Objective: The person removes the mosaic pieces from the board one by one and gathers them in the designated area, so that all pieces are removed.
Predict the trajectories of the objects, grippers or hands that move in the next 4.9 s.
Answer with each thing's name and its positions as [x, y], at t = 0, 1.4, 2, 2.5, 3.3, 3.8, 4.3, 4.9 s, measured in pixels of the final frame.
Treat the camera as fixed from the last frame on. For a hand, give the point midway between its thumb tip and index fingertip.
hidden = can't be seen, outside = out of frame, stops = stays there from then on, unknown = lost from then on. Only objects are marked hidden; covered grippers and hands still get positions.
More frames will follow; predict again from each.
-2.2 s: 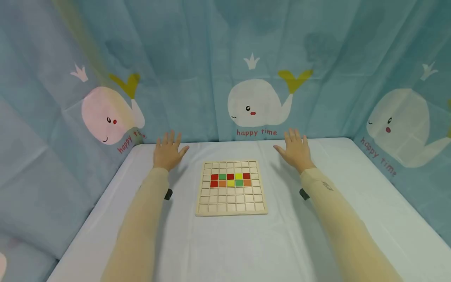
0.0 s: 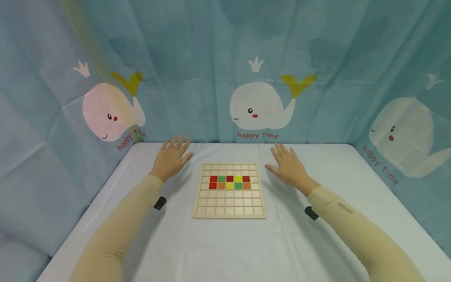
left hand: [186, 148] [190, 165] [188, 167] [190, 171] [192, 180] [194, 185] stops
right hand: [266, 158] [259, 165] [257, 168] [253, 171] [245, 174] [243, 178] stops

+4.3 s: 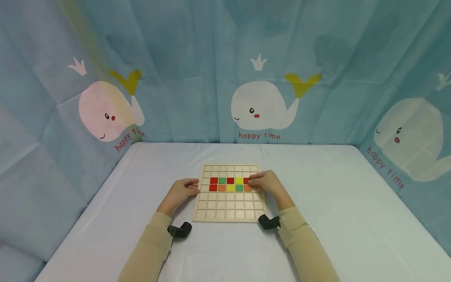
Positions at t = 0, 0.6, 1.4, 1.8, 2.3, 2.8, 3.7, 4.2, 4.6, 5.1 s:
red square mosaic tile: [247, 181] [247, 180] [247, 180] [247, 179] [247, 180] [249, 180] [256, 181] [263, 178] [271, 176] [277, 174]
right hand: [245, 181] [246, 181] [245, 178] [245, 178] [245, 178] [247, 179] [254, 178] [261, 177] [270, 174] [276, 172]

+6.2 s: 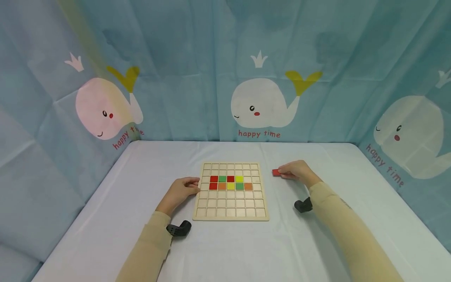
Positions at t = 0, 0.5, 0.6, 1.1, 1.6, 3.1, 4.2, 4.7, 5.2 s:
right hand: [276, 169] [275, 170] [276, 170] [276, 171] [276, 173] [258, 170] [240, 177] stops

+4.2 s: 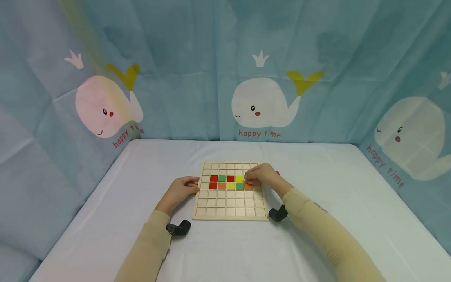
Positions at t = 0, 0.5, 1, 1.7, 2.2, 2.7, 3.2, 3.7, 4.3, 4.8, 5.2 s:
yellow square mosaic tile: [239, 179] [239, 179] [239, 179] [239, 179] [243, 176] [256, 172] [269, 169] [280, 168] [288, 169] [292, 171] [291, 173]
right hand: [241, 176] [239, 176] [238, 178] [236, 176] [242, 175] [255, 169] [268, 166] [280, 166] [289, 167] [293, 169] [292, 171]

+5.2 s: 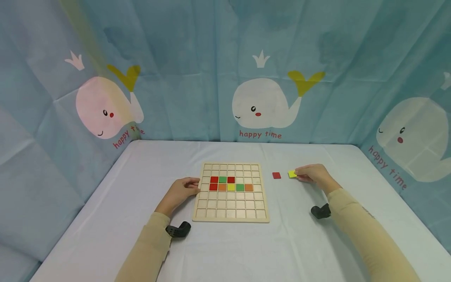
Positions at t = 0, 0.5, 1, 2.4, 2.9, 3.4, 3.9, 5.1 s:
right hand: [293, 172] [293, 172] [292, 172] [263, 168] [249, 171] [238, 172] [233, 177] [229, 178]

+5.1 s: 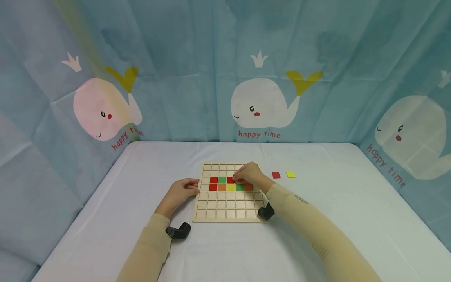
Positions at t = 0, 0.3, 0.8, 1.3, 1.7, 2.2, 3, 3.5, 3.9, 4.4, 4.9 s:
red square mosaic tile: [230, 180] [230, 179] [231, 178] [244, 176] [254, 178] [267, 178] [283, 176] [293, 173] [300, 172] [306, 172] [305, 173]
right hand: [228, 179] [227, 177] [228, 175] [242, 173] [253, 174] [266, 174] [283, 173] [291, 170] [299, 169] [306, 170] [305, 171]

